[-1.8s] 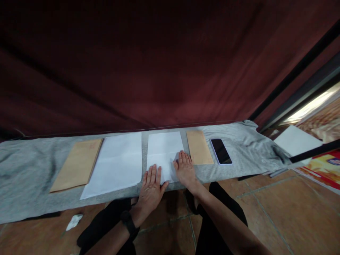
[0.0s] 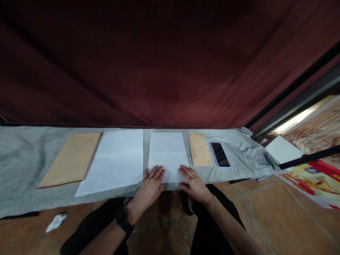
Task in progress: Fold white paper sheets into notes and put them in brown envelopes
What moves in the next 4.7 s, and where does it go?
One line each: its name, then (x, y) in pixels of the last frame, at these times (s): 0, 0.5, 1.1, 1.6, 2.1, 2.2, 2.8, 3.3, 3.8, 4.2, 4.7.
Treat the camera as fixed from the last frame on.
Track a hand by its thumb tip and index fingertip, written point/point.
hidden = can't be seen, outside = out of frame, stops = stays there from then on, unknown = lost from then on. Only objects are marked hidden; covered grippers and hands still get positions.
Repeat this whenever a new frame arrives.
white paper sheet: (168, 157) (168, 155) (171, 155) (169, 150) stops
left hand: (159, 184)/(166, 172) (157, 177)/(159, 176) (156, 166)/(155, 168) (155, 151)/(153, 157) (156, 148)/(153, 154) (156, 148)/(154, 154) (156, 146)/(155, 150) (155, 147)/(153, 147) (159, 146)/(157, 142) (172, 150)/(170, 142) (162, 150)/(157, 142)
right hand: (181, 186)/(179, 170) (188, 175)/(183, 175) (190, 165)/(187, 167) (185, 152)/(186, 154) (184, 147)/(186, 149) (184, 146)/(186, 148) (183, 146)/(187, 142) (170, 150)/(172, 142) (169, 151)/(171, 143) (172, 152)/(171, 143) (178, 148)/(182, 141)

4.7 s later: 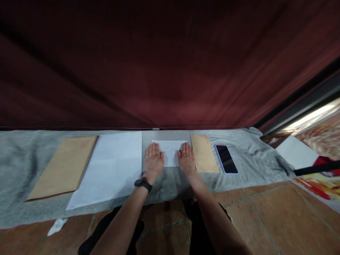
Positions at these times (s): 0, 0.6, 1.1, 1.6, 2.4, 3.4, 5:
white paper sheet: (170, 154) (170, 153) (169, 154) (171, 154) (170, 153) (171, 154) (174, 160)
left hand: (162, 154)/(157, 145) (168, 151)/(168, 142) (162, 153)/(157, 144) (166, 160)/(163, 150) (169, 167)/(171, 157) (157, 167)/(168, 159) (164, 172)/(164, 159)
right hand: (179, 152)/(184, 144) (170, 151)/(172, 144) (176, 151)/(182, 144) (177, 152)/(183, 144) (177, 153)/(178, 145) (176, 146)/(176, 143) (168, 157)/(166, 148)

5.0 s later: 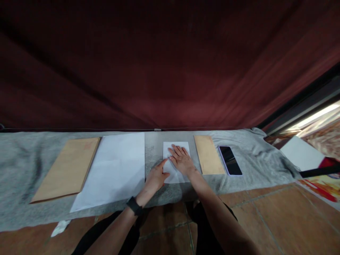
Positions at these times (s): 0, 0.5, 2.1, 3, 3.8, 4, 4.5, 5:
white paper sheet: (177, 161) (177, 162) (181, 155) (173, 168) (173, 167) (173, 167) (176, 160) (179, 165)
left hand: (167, 173)/(167, 160) (170, 162)/(170, 155) (169, 158)/(167, 153) (169, 164)/(167, 152) (169, 162)/(163, 151) (163, 158)/(158, 149) (164, 148)/(163, 148) (167, 179)/(170, 182)
right hand: (171, 158)/(169, 149) (177, 153)/(178, 144) (179, 173)/(177, 158) (189, 167)/(188, 159) (182, 159)/(183, 149) (184, 154)/(186, 149) (186, 145)/(185, 147) (197, 173)/(190, 171)

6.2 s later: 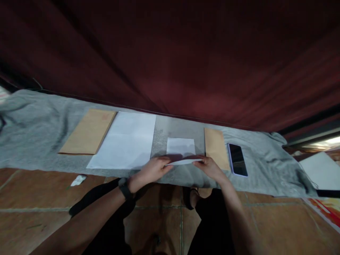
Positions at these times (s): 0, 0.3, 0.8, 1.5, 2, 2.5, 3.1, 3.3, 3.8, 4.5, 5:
left hand: (173, 164)/(173, 165) (173, 154)/(173, 154) (172, 151)/(167, 156) (172, 150)/(168, 156) (171, 146)/(169, 150) (172, 148)/(170, 151) (171, 147)/(169, 149) (170, 147)/(169, 148) (170, 147)/(168, 147) (171, 146)/(167, 145) (174, 146)/(172, 144)
right hand: (194, 163)/(191, 162) (194, 155)/(193, 158) (195, 155)/(198, 161) (196, 157)/(196, 163) (196, 153)/(197, 157) (196, 152)/(198, 155) (196, 150)/(199, 153) (196, 150)/(199, 153) (187, 150)/(188, 144) (181, 154)/(183, 144) (180, 154)/(183, 144)

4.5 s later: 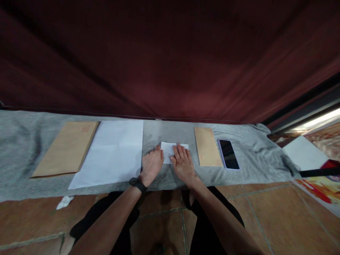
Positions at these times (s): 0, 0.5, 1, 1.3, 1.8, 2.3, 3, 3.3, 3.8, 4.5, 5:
white paper sheet: (174, 153) (174, 154) (174, 153) (174, 153) (174, 154) (174, 153) (175, 153) (176, 153) (178, 146) (173, 158) (173, 155)
left hand: (161, 151)/(158, 151) (165, 151)/(163, 149) (177, 159)/(174, 146) (173, 158)/(169, 146) (169, 156)/(166, 145) (168, 154)/(164, 143) (172, 159)/(170, 147) (174, 161)/(169, 147) (175, 154)/(174, 145) (170, 156)/(169, 151) (166, 154)/(163, 141)
right hand: (173, 158)/(174, 147) (172, 158)/(174, 147) (175, 159)/(175, 147) (178, 157)/(180, 146) (172, 163)/(175, 151) (179, 157)/(182, 147) (182, 155)/(186, 145) (186, 154)/(190, 145) (188, 149)/(183, 147) (184, 151)/(177, 147) (174, 159)/(173, 149)

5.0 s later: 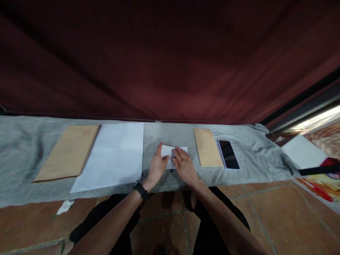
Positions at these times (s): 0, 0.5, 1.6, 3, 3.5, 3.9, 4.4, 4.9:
white paper sheet: (174, 157) (173, 157) (174, 158) (174, 158) (173, 158) (173, 158) (179, 147) (171, 154)
left hand: (167, 156)/(163, 143) (180, 166)/(176, 152) (169, 169)/(170, 157) (165, 166)/(167, 154) (165, 171)/(164, 158) (161, 170)/(167, 163) (159, 151)/(153, 140) (161, 154)/(162, 150)
right hand: (174, 160)/(173, 150) (176, 164)/(174, 152) (183, 153)/(181, 146) (173, 166)/(174, 154) (178, 165)/(178, 153) (172, 170)/(171, 158) (185, 148)/(178, 145) (184, 152)/(186, 153)

